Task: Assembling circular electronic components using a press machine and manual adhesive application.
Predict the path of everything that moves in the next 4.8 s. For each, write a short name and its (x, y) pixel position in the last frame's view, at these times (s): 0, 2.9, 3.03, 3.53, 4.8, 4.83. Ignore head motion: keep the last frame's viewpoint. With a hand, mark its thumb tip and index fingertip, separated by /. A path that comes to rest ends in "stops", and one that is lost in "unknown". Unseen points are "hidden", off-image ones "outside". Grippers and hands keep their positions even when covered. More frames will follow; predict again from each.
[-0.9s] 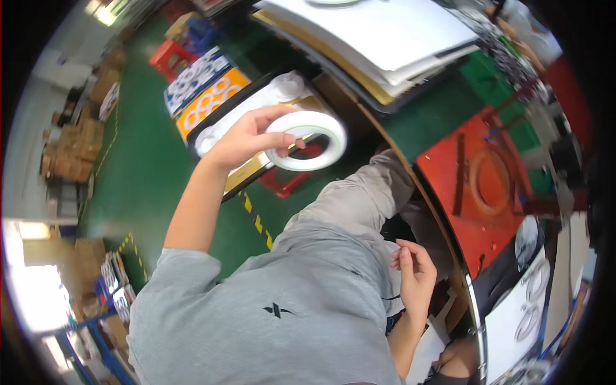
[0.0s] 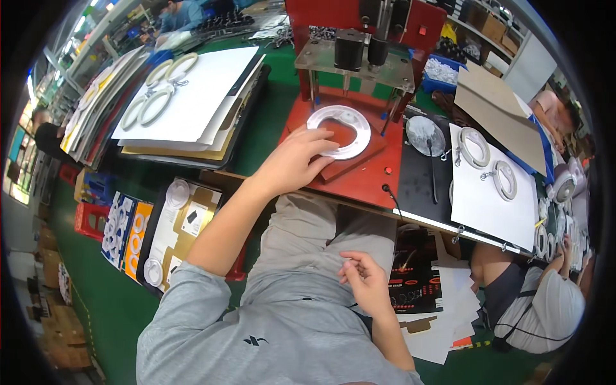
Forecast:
translucent toothed ring with clasp: (154, 106) (400, 168) (372, 189) (367, 190) (343, 207) (355, 213)
black applicator brush: (432, 171) (432, 171) (430, 156) (433, 155) (402, 173) (403, 179)
left hand: (326, 158)/(331, 146) (326, 218)/(332, 200) (318, 211)/(322, 194) (314, 210)/(319, 193) (313, 180)/(318, 161) (317, 183)/(324, 164)
right hand: (346, 265)/(341, 256) (439, 191)/(396, 195) (429, 182)/(427, 176) (433, 171)/(439, 175) (422, 204)/(418, 190) (423, 208)/(420, 194)

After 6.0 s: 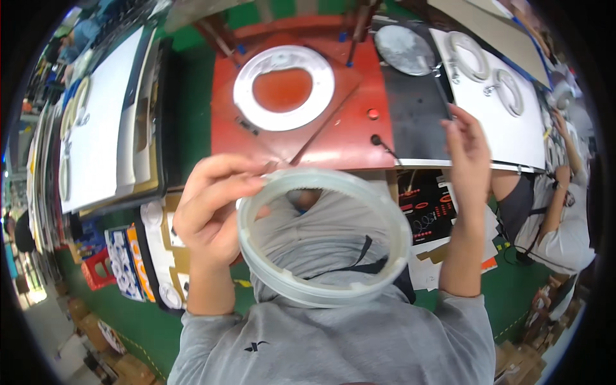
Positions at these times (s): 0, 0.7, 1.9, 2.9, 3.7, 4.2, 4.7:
translucent toothed ring with clasp: (324, 237) (313, 117) (286, 69) (301, 67) (298, 68) (298, 68) (291, 67)
black applicator brush: (443, 94) (423, 96) stops
left hand: (271, 208)/(259, 180) (256, 134)/(249, 115) (248, 114)/(241, 108) (309, 89)/(294, 67) (220, 125)/(217, 115) (217, 127)/(216, 118) (254, 120)/(250, 110)
right hand: (452, 124)/(450, 108) (434, 118)/(440, 104) (308, 15)/outside unknown

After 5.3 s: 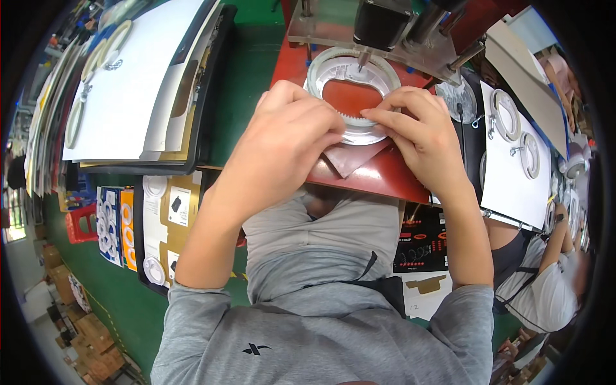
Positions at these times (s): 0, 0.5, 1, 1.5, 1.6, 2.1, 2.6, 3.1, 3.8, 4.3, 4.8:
white plastic ring housing: (350, 99) (350, 99) (350, 99) (350, 99) (350, 99) (350, 99) (350, 99) (350, 99) (345, 101) (334, 92) (351, 164)
translucent toothed ring with clasp: (353, 87) (357, 86) (359, 86) (361, 93) (361, 96) (358, 99) (361, 97) (360, 102) (341, 102) (324, 89) (339, 160)
left hand: (327, 137)/(333, 129) (319, 131)/(318, 123) (312, 145)/(324, 128) (304, 143)/(321, 125) (307, 144)/(318, 121) (311, 111)/(307, 102) (316, 91)/(323, 82) (320, 90)/(324, 83) (321, 89)/(305, 72) (302, 80)/(296, 82) (305, 198)/(307, 165)
right hand: (386, 128)/(374, 114) (370, 128)/(365, 113) (372, 128)/(371, 113) (365, 139)/(363, 124) (361, 140)/(359, 123) (353, 139)/(354, 126) (354, 143)/(353, 126) (359, 91)/(374, 63) unknown

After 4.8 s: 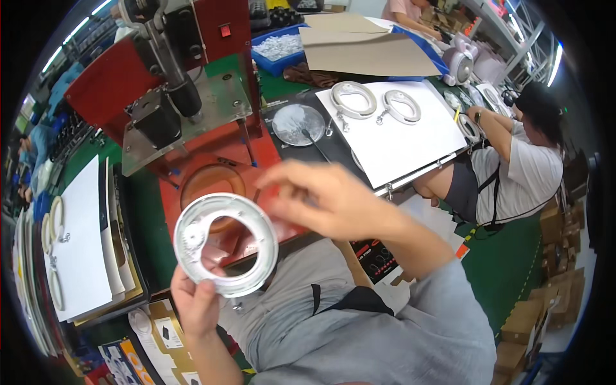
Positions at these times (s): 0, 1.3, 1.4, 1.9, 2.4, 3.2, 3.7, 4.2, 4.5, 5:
white plastic ring housing: (226, 244) (392, 147) stops
translucent toothed ring with clasp: (226, 244) (392, 147) stops
white plastic ring housing: outside outside outside outside (184, 363) (198, 203) (208, 201) stops
yellowish toothed ring with clasp: hidden hidden hidden (53, 230) (53, 230) (53, 230) (53, 230) (74, 218) (112, 254) (231, 287)
left hand: (207, 283)/(205, 261) (174, 353)/(168, 354) (191, 372)/(180, 376) (205, 382)/outside (169, 363)/(172, 363) (234, 221)/(231, 209) (83, 217)/(69, 205) (72, 231)/(73, 235) (96, 259)/(87, 244) (214, 304)/(197, 283)
right hand: (274, 210)/(269, 193) (276, 298)/(277, 302) (268, 300)/(270, 304) (263, 305)/(264, 303) (259, 302)/(263, 301) (261, 317)/(260, 314) (257, 319)/(256, 316) (259, 314)/(258, 312) (249, 312)/(247, 309) (237, 286)/(242, 282)

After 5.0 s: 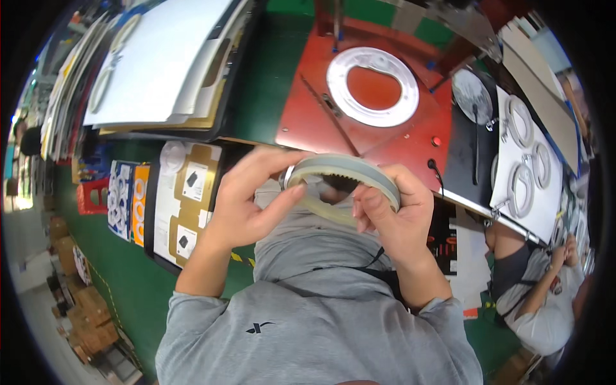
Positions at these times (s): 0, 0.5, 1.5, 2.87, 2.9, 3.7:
black applicator brush: (475, 145) (475, 145) (475, 115) (398, 173) (398, 173) (487, 145)
yellowish toothed ring with clasp: (342, 191) (388, 201) (362, 172) (393, 223) (392, 224) (381, 240)
left hand: (298, 191)/(301, 157) (331, 213)/(334, 180) (321, 180)/(326, 160) (327, 180)/(346, 158) (326, 180)/(344, 158) (318, 192)/(330, 171)
right hand: (359, 197)/(358, 193) (392, 207)/(412, 195) (482, 133)/(484, 134) (451, 204)/(448, 189) (451, 203)/(447, 188) (488, 169)/(491, 157)

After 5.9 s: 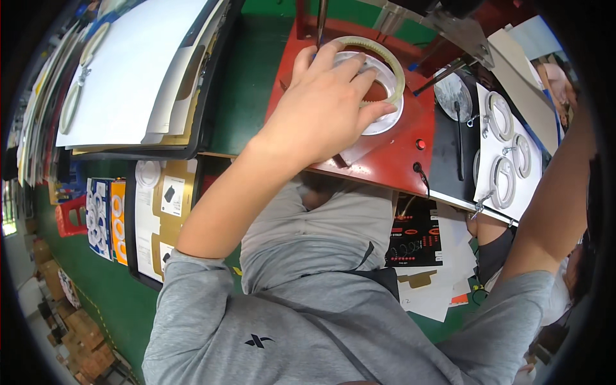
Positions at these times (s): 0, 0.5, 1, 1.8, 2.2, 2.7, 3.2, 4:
yellowish toothed ring with clasp: (364, 74) (368, 67) (341, 67) (348, 77) (348, 77) (347, 75) (348, 77) (350, 79)
left hand: (373, 105)/(364, 75) (369, 104)/(360, 77) (357, 88)/(349, 69) (245, 118)/(242, 107) (240, 113)/(239, 103) (340, 122)/(341, 113) (313, 124)/(314, 117) (305, 134)/(316, 116)
right hand: (549, 73)/(550, 66) (558, 91)/(558, 86) (494, 35)/(494, 28) (399, 190)/(416, 144) (416, 148)/(420, 121) (381, 110)/(374, 95) (365, 120)/(361, 105) (364, 121)/(361, 105)

